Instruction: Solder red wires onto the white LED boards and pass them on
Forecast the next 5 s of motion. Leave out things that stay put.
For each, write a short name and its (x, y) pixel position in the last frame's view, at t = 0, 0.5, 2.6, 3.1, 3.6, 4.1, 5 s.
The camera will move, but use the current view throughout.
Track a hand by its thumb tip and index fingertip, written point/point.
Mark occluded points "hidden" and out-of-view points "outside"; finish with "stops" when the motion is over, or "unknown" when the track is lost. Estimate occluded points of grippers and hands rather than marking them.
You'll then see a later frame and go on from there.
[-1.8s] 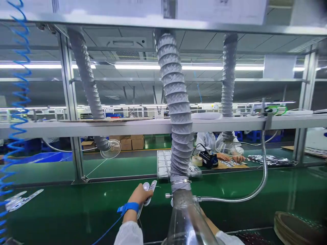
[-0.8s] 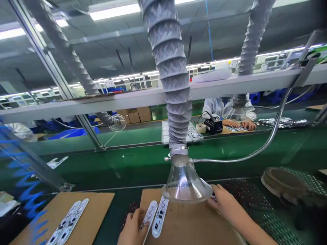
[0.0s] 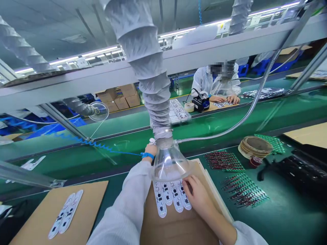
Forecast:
white oval LED board: hidden (145, 149) (154, 190) stops
black soldering iron: hidden hidden outside outside (265, 184) (215, 195) (210, 199)
right hand: (184, 181)/(182, 186) (181, 189)/(181, 190) (262, 191)/(264, 205) unknown

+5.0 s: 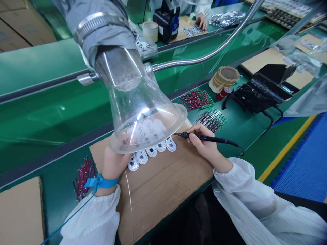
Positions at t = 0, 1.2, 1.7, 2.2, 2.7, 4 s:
black soldering iron: (196, 137) (193, 138) (193, 138) (189, 134) (188, 135) (188, 136)
left hand: (134, 139)/(134, 138) (134, 140)/(133, 142) (128, 138)/(129, 137) (126, 137)/(127, 138) (127, 137)/(127, 140) (128, 137)/(128, 141)
right hand: (189, 133)/(188, 134) (187, 132)/(187, 135) (187, 132)/(187, 135) (181, 128)/(181, 132) (178, 130)/(178, 133) (176, 132)/(176, 134)

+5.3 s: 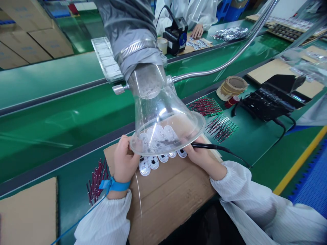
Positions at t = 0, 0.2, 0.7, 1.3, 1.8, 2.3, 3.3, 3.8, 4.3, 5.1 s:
black soldering iron: (195, 144) (195, 144) (195, 145) (194, 146) (192, 146) (194, 146) (187, 154) (187, 154) (184, 155) (183, 155)
thin silver solder wire: (137, 181) (137, 181) (138, 180) (137, 181) (138, 181) (127, 178) (131, 180) stops
left hand: (139, 142)/(137, 147) (139, 142)/(137, 147) (141, 142)/(138, 149) (139, 143)/(137, 148) (141, 143)/(138, 148) (127, 140)/(127, 143) (136, 143)/(134, 149) (135, 143)/(131, 150) (138, 144)/(133, 152) (133, 146)/(130, 157)
right hand: (181, 139)/(180, 143) (179, 139)/(179, 143) (180, 139)/(179, 143) (179, 140)/(178, 145) (175, 142)/(176, 145) (182, 140)/(181, 146) (170, 149)/(170, 152) (171, 148)/(170, 151) (166, 152)/(166, 152) (167, 152)/(166, 152)

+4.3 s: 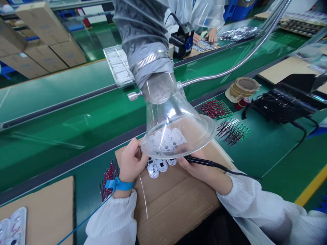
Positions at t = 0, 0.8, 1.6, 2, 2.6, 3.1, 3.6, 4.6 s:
black soldering iron: (193, 159) (192, 159) (188, 166) (184, 168) (188, 163) (180, 155) (178, 157) (178, 157)
thin silver solder wire: (142, 183) (140, 184) (167, 162) (160, 163) (121, 158) (131, 154) stops
left hand: (147, 147)/(142, 155) (142, 149)/(140, 159) (172, 159)/(164, 173) (163, 158)/(160, 174) (114, 164)/(112, 168) (121, 157)/(117, 161) stops
right hand: (175, 156)/(174, 156) (176, 156)/(174, 155) (176, 165)/(174, 169) (173, 172)/(171, 172) (175, 161)/(173, 165) (174, 157)/(175, 154) (172, 157)/(171, 156) (172, 156)/(171, 154)

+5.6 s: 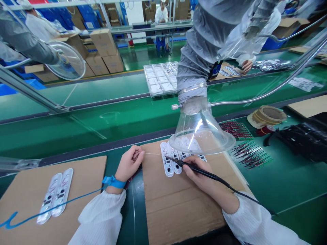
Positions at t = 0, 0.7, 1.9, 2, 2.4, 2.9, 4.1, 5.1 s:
black soldering iron: (190, 166) (190, 166) (194, 165) (194, 165) (196, 164) (199, 164) (247, 183) (244, 184)
thin silver solder wire: (152, 154) (152, 154) (152, 154) (152, 153) (153, 154) (152, 155) (192, 168) (193, 170)
left hand: (143, 152)/(141, 154) (144, 152)/(141, 155) (143, 152)/(142, 155) (143, 152)/(142, 155) (144, 152)/(142, 155) (142, 152)/(140, 155) (187, 168)/(186, 171) (187, 170)/(186, 172)
right hand: (184, 164)/(182, 163) (183, 164)/(182, 162) (188, 163)/(187, 161) (189, 163)/(187, 161) (190, 161)/(189, 160) (191, 160)/(191, 159) (245, 177)/(237, 179) (239, 177)/(233, 180)

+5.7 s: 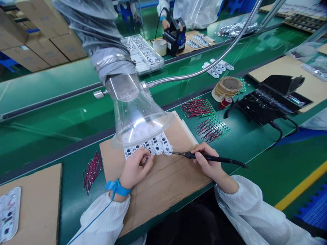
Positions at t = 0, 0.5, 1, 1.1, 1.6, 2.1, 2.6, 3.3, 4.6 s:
black soldering iron: (200, 157) (197, 156) (192, 150) (191, 151) (191, 153) (191, 154) (189, 154) (186, 156) (183, 156)
thin silver solder wire: (156, 154) (156, 155) (147, 146) (151, 149) (151, 150) (151, 151) (151, 151) (150, 151) (146, 153)
left hand: (150, 155)/(150, 158) (150, 155)/(150, 159) (140, 150)/(140, 154) (143, 151)/(144, 154) (144, 152)/(144, 156) (144, 152)/(144, 156) (144, 152)/(144, 156) (145, 152)/(145, 156) (141, 154)/(142, 158)
right hand: (195, 151)/(192, 154) (193, 152)/(190, 155) (187, 147)/(185, 148) (187, 146)/(185, 149) (185, 149)/(184, 152) (185, 149)/(183, 151) (183, 151)/(181, 152) (180, 153)/(179, 154) (177, 153)/(175, 154)

